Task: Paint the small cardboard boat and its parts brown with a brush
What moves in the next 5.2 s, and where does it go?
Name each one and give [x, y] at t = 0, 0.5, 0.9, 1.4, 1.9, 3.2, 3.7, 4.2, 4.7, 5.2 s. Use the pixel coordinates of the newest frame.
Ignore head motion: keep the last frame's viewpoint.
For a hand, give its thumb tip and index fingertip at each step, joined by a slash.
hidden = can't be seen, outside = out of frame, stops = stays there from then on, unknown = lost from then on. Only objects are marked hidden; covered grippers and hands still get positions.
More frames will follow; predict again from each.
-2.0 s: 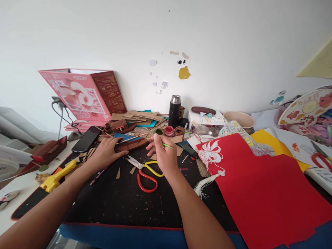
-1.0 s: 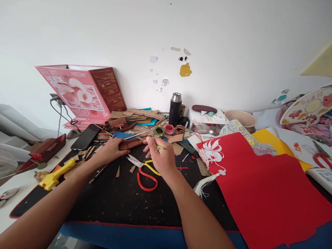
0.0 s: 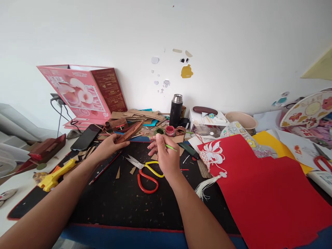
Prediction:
brown cardboard boat hull: [130, 133] [135, 131] [128, 130] [132, 132] [132, 136] [135, 136] stops
green-handled paintbrush: [163, 144] [165, 142] [163, 144] [156, 145] [154, 145] [161, 140] [161, 140] [162, 140] [164, 139] [166, 137]
left hand: [131, 141]/[125, 140] [137, 141]/[133, 137] [132, 140]/[126, 137] [132, 142]/[130, 143] [132, 144]/[130, 147] [131, 147]/[133, 147] [131, 147]/[131, 148] [130, 146]/[131, 147] [131, 147]/[129, 148] [131, 147]/[133, 147]
right hand: [158, 133]/[150, 141] [161, 131]/[152, 139] [158, 132]/[150, 141] [153, 136]/[145, 144] [152, 137]/[144, 145] [165, 127]/[156, 138] [166, 127]/[156, 138] [167, 127]/[157, 138] [169, 127]/[159, 137] [171, 126]/[161, 135]

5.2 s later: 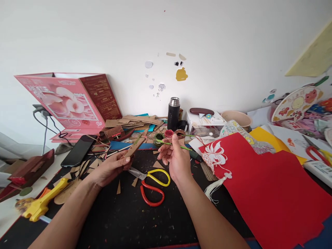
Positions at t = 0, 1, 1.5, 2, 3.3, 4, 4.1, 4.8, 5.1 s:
green-handled paintbrush: [169, 144] [170, 143] [173, 140] [172, 142] [175, 139] [173, 141] [172, 142] [171, 142] [166, 146]
right hand: [174, 132]/[163, 142] [176, 131]/[164, 141] [180, 129]/[168, 139] [179, 130]/[167, 140] [183, 128]/[171, 137] [181, 129]/[170, 139] [179, 129]/[168, 140] [178, 130]/[167, 140] [171, 133]/[160, 144]

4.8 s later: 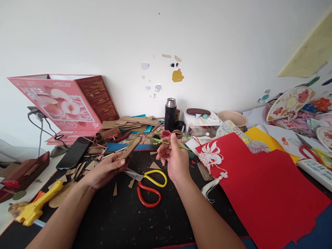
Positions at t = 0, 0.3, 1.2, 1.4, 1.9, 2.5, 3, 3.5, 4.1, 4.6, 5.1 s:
green-handled paintbrush: [167, 143] [161, 147] [150, 152] [157, 148] [157, 149] [150, 152] [151, 151] [155, 149] [154, 149] [154, 150] [150, 153]
right hand: [173, 130]/[163, 141] [166, 134]/[156, 145] [154, 140]/[147, 152] [160, 137]/[151, 148] [159, 137]/[150, 149] [152, 140]/[146, 152] [153, 139]/[146, 151] [158, 138]/[149, 149] [157, 138]/[149, 149] [156, 139]/[148, 150] [151, 141]/[144, 153]

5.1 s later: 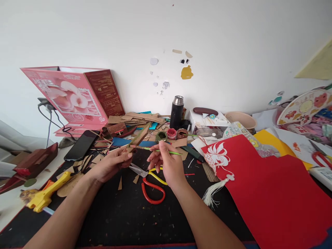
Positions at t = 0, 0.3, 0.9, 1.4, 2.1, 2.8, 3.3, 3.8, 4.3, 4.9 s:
green-handled paintbrush: [157, 150] [160, 148] [157, 150] [159, 149] [161, 148] [159, 149] [156, 151] [165, 146] [158, 150] [156, 151]
left hand: [134, 154]/[131, 155] [135, 153]/[133, 154] [134, 153]/[132, 154] [134, 153]/[133, 153] [134, 154]/[133, 154] [134, 154]/[131, 155] [134, 155]/[131, 156] [135, 155]/[136, 152] [135, 154]/[133, 154] [137, 154]/[138, 151]
right hand: [160, 138]/[151, 150] [163, 137]/[154, 148] [160, 138]/[152, 150] [162, 137]/[153, 149] [165, 136]/[155, 147] [164, 137]/[154, 149] [160, 138]/[151, 151] [169, 135]/[158, 145] [161, 138]/[152, 150] [157, 139]/[150, 152]

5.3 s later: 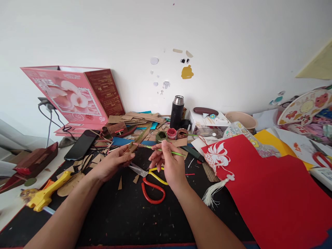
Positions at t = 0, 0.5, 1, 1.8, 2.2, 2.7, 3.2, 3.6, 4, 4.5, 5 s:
brown cardboard boat hull: [139, 140] [132, 133] [134, 136] [147, 147] [148, 147] [148, 147] [149, 147] [152, 145] [151, 144] [117, 128] [123, 132]
green-handled paintbrush: [159, 149] [169, 146] [163, 148] [170, 152] [170, 153] [169, 153] [168, 154] [167, 155] [163, 153] [159, 149] [162, 149]
left hand: [138, 153]/[136, 151] [136, 148]/[132, 143] [138, 151]/[133, 143] [143, 160]/[142, 150] [143, 159]/[143, 148] [141, 158]/[140, 144] [134, 160]/[138, 143] [130, 158]/[136, 144] [128, 157]/[136, 146] [125, 141]/[122, 144] [130, 145]/[124, 147]
right hand: [163, 137]/[153, 149] [169, 134]/[160, 142] [160, 139]/[153, 145] [161, 139]/[156, 150] [160, 140]/[156, 151] [158, 141]/[156, 152] [156, 141]/[156, 153] [157, 143]/[155, 154] [153, 145]/[154, 156] [158, 141]/[154, 149] [161, 138]/[154, 147]

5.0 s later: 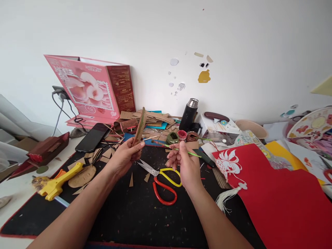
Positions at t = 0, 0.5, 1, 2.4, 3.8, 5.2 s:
brown cardboard boat hull: [140, 129] [140, 128] [144, 131] [150, 142] [155, 142] [157, 140]
left hand: [147, 142]/[139, 144] [146, 141]/[138, 146] [149, 144]/[143, 148] [154, 149]/[146, 154] [151, 149]/[146, 155] [150, 147]/[151, 155]

